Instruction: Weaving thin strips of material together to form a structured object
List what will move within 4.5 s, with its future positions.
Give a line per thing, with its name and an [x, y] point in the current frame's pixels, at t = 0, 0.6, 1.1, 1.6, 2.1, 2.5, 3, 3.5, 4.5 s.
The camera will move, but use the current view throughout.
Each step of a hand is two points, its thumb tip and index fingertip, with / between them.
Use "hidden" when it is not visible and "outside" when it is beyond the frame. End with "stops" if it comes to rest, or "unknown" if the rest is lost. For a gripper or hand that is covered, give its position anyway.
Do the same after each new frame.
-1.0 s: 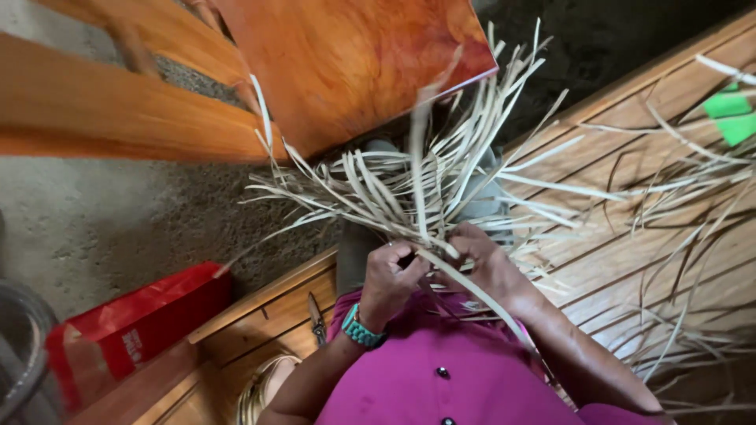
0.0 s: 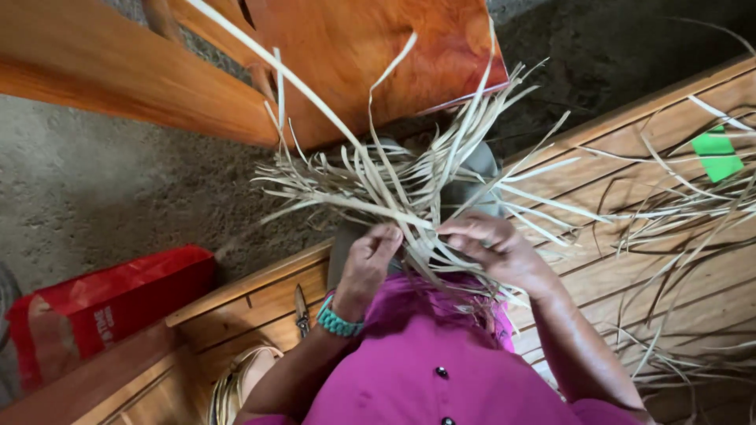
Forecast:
woven bundle of pale palm strips: [421, 213] [412, 217] [410, 223] [411, 225] [422, 225] [426, 223] [423, 218] [419, 218] [433, 219]
left hand: [400, 233]/[408, 238] [404, 253]/[397, 244] [412, 246]/[400, 241] [399, 265]/[391, 259] [423, 261]/[425, 260] [430, 255]/[427, 255] [425, 254]/[426, 253] [433, 261]/[430, 250] [428, 252]/[430, 250]
right hand: [452, 243]/[437, 227] [436, 251]/[425, 236] [432, 260]/[423, 239] [426, 258]/[413, 235] [445, 283]/[424, 275] [516, 236]/[504, 176] [426, 249]/[420, 237] [426, 248]/[421, 240] [420, 238]/[426, 234]

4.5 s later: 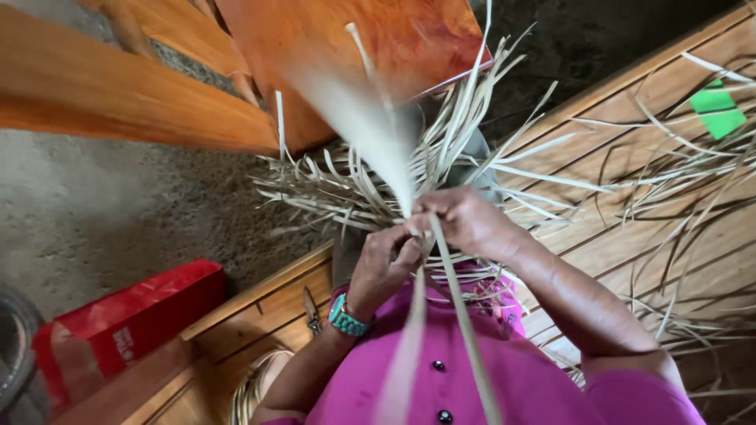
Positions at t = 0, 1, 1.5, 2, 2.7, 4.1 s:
left hand: [421, 240]/[423, 238] [416, 237]/[416, 254] [411, 237]/[418, 245] [402, 236]/[405, 246] [409, 245]/[400, 239] [398, 276]/[400, 274]
right hand: [412, 227]/[417, 222] [428, 241]/[414, 237] [397, 234]/[400, 226] [507, 295]/[519, 307] [418, 230]/[397, 225] [419, 226]/[399, 217]

